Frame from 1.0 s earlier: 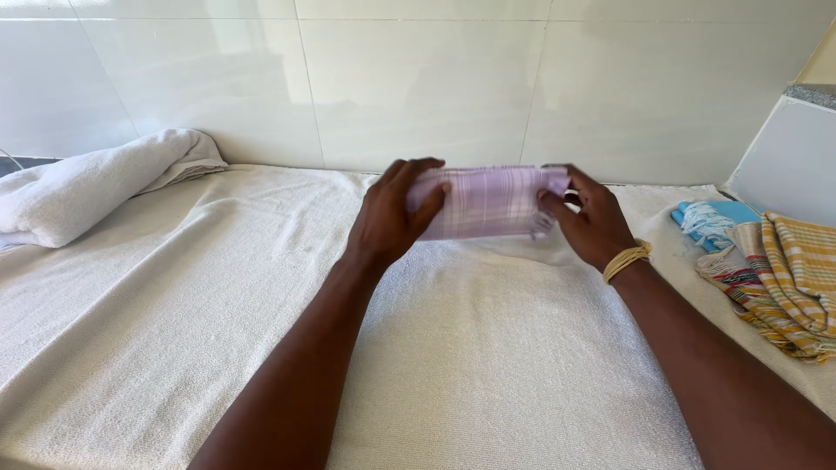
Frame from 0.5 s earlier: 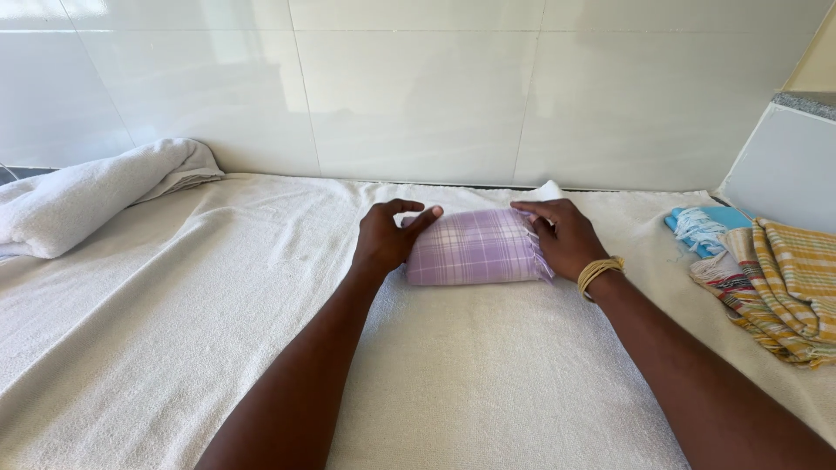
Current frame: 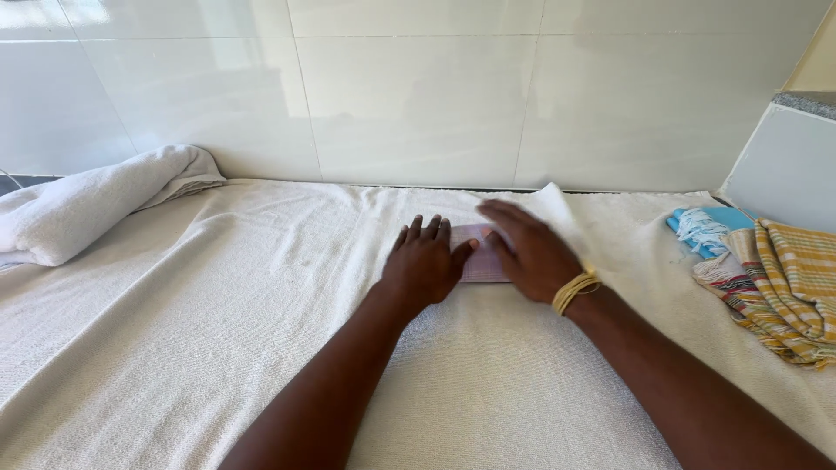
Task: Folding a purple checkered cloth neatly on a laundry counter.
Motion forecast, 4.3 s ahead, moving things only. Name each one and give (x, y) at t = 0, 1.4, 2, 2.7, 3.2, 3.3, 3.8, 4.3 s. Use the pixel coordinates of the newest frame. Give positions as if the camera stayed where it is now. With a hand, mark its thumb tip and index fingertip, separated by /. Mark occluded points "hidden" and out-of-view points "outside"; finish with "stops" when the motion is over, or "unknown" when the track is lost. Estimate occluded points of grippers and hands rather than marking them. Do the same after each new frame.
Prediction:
purple checkered cloth: (475, 253) (485, 255) (485, 258) (480, 226) (472, 227) (479, 232) (447, 241) (359, 225)
left hand: (471, 244)/(445, 228) (490, 278)/(462, 225) (468, 296)/(447, 230) (426, 231)/(412, 203) (418, 196)/(400, 190) (426, 211)/(408, 189) (393, 244)/(404, 222) (314, 245)/(316, 218)
right hand: (488, 235)/(481, 209) (504, 254)/(505, 215) (506, 293)/(516, 234) (532, 249)/(530, 226) (527, 220)/(548, 198) (533, 217)/(547, 204) (496, 227)/(498, 207) (471, 262)/(470, 231)

